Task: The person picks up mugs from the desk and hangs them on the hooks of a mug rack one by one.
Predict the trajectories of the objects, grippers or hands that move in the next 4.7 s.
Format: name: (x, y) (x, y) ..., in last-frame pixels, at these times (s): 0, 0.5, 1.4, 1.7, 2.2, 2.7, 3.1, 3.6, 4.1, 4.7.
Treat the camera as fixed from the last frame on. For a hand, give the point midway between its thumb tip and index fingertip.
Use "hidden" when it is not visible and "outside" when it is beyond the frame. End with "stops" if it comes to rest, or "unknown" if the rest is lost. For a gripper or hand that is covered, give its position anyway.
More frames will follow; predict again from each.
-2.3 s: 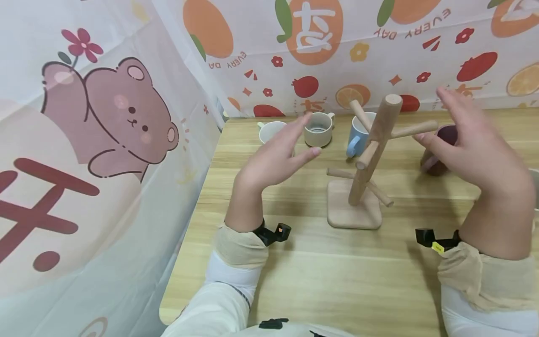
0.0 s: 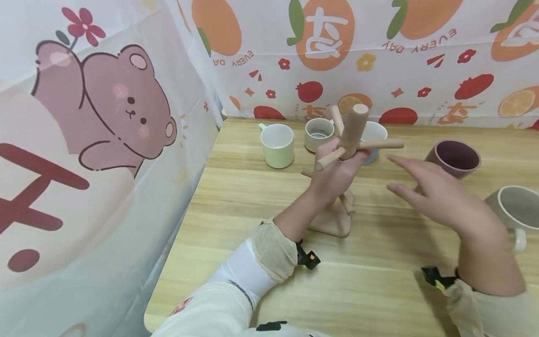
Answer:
large beige mug: (515, 214) (515, 214) (495, 221) (495, 221) (477, 240) (421, 271) (401, 273) (362, 264) (345, 247) (341, 243)
left hand: (356, 151) (353, 154) (353, 152) (339, 163) (312, 216) (353, 279) (366, 275) (329, 232) (318, 212) (339, 199)
right hand: (376, 173) (451, 189) (475, 194) (469, 195) (453, 214) (398, 233) (376, 229) (353, 224) (327, 217) (325, 208)

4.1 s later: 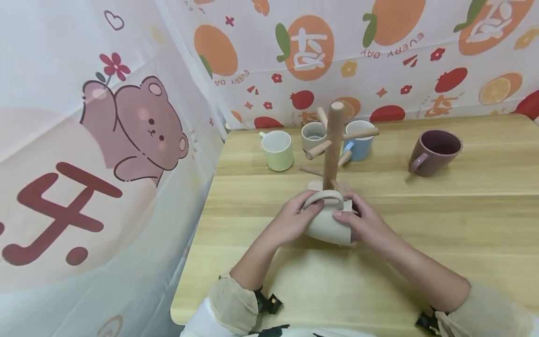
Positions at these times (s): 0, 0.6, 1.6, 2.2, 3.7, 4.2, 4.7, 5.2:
large beige mug: (329, 220) (330, 219) (340, 223) (344, 222) (344, 214) stops
left hand: (313, 200) (329, 187) (344, 201) (346, 199) (343, 197) (339, 197) (319, 166) (329, 159)
right hand: (322, 205) (321, 198) (332, 205) (336, 203) (336, 194) (336, 194) (334, 194) (339, 191)

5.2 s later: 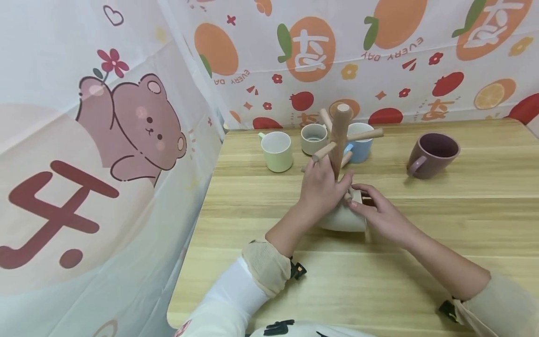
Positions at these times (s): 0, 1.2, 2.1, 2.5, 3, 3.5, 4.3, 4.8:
wooden mug rack: (336, 162) (335, 162) (335, 163) (336, 164) (341, 172) stops
large beige mug: (344, 213) (342, 214) (342, 214) (342, 214) (336, 228) stops
purple mug: (433, 155) (433, 155) (424, 156) (424, 155) (421, 155) (420, 158) (418, 167) (396, 188)
left hand: (330, 161) (327, 163) (326, 166) (329, 167) (336, 174) (339, 184) stops
right hand: (339, 193) (393, 168) (400, 159) (401, 158) (403, 151) (403, 151) (402, 155) (380, 173)

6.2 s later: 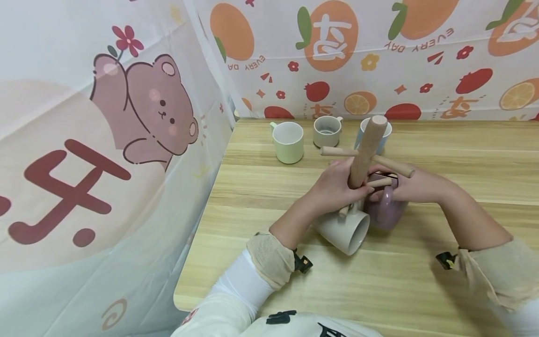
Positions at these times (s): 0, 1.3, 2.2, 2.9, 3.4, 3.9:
purple mug: (386, 203) (388, 201) (403, 194) (402, 198) (388, 200) (378, 199)
right hand: (354, 181) (353, 180) (370, 182) (371, 187) (359, 187) (349, 180)

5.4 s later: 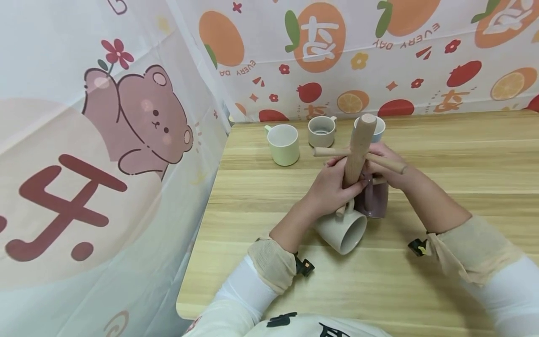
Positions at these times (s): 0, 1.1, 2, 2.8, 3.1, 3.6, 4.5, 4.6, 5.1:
wooden mug rack: (353, 171) (354, 169) (355, 168) (353, 170) (353, 170) (353, 170) (361, 167) stops
large beige mug: (340, 228) (340, 228) (340, 228) (340, 228) (340, 228) (342, 226) (356, 225) (359, 223) (362, 221)
right hand: (338, 165) (325, 169) (325, 165) (338, 137) (330, 139) (332, 145) (339, 148) (342, 149) (340, 139)

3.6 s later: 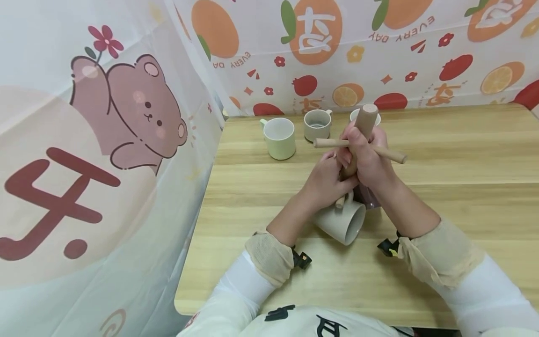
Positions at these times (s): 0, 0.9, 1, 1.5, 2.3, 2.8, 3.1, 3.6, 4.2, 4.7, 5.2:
wooden mug rack: (352, 163) (360, 160) (362, 159) (361, 160) (364, 160) (360, 157) (362, 158) (367, 159) (379, 161) (382, 163) (382, 164)
large beige mug: (340, 219) (354, 217) (357, 216) (360, 214) (360, 215) (362, 214) (367, 213) (372, 212) (388, 209) stops
purple mug: (369, 196) (377, 185) (379, 184) (373, 179) hidden hidden hidden (351, 156) (352, 163) (350, 167) (348, 168)
left hand: (342, 170) (351, 168) (352, 168) (353, 170) (349, 173) (352, 170) (354, 171) (357, 164) (357, 178) (360, 173) (359, 173)
right hand: (333, 138) (339, 141) (342, 142) (340, 132) (340, 142) (335, 138) (340, 138) (346, 138) (362, 138) (366, 134) (375, 124)

